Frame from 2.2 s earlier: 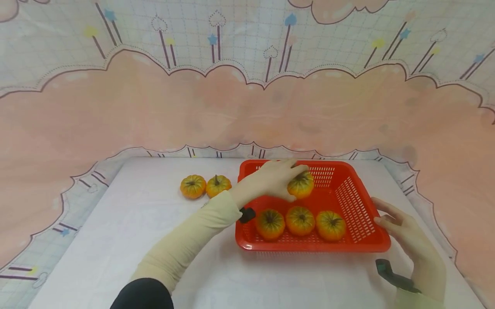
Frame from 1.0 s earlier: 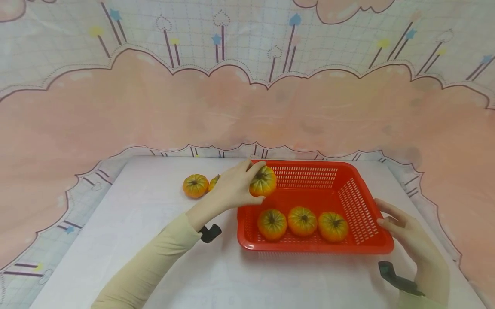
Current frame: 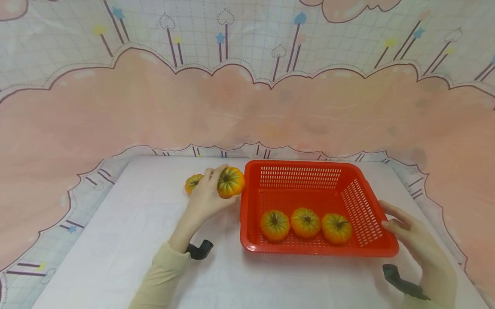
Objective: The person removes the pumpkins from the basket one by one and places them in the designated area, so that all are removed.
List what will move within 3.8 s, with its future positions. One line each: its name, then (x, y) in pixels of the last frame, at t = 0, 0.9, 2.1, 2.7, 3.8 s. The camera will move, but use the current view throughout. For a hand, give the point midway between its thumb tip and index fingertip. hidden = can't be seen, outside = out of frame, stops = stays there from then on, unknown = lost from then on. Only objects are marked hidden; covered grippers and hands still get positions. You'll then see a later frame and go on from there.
small orange pumpkin: (230, 183) (197, 174) (171, 179) (171, 185) (172, 186)
left hand: (228, 180) (193, 171) (166, 177) (166, 184) (163, 182)

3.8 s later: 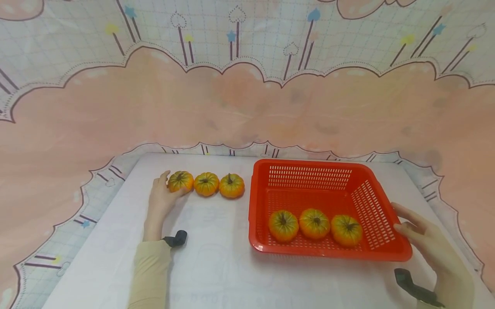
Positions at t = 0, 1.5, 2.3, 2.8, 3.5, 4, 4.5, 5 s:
left hand: (172, 180) (198, 152) (259, 145) (299, 149) (342, 176) (355, 203) (359, 219) (355, 230)

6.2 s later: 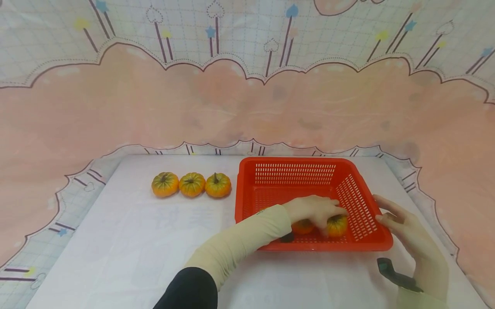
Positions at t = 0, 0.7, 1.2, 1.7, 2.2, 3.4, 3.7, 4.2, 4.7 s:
small orange pumpkin: (335, 224) (340, 218) (333, 205) (319, 199) (295, 196) (231, 194) (219, 195) (216, 203) (216, 209)
left hand: (334, 226) (338, 219) (332, 206) (317, 199) (293, 196) (231, 193) (220, 194) (216, 202) (215, 208)

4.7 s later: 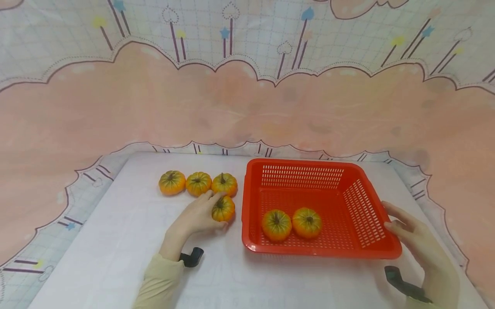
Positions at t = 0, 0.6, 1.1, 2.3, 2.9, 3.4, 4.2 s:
left hand: (221, 208) (220, 209) (220, 208) (215, 200) (216, 195) (224, 190) (253, 182)

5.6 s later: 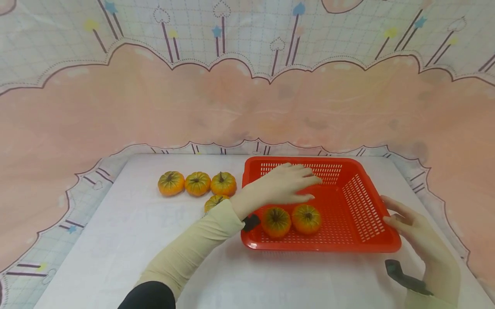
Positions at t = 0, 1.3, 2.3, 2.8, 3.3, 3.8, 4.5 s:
small orange pumpkin: (306, 220) (306, 220) (309, 221) (311, 221) (313, 218) (311, 211) (300, 205)
left hand: (312, 191) (312, 216) (308, 224) (309, 222) (312, 220) (310, 213) (300, 207)

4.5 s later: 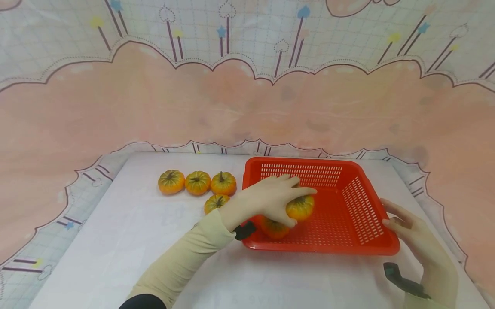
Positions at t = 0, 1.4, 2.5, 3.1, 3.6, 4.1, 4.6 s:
small orange pumpkin: (300, 206) (225, 202) (192, 200) (191, 204) stops
left hand: (300, 208) (228, 199) (193, 197) (190, 201) stops

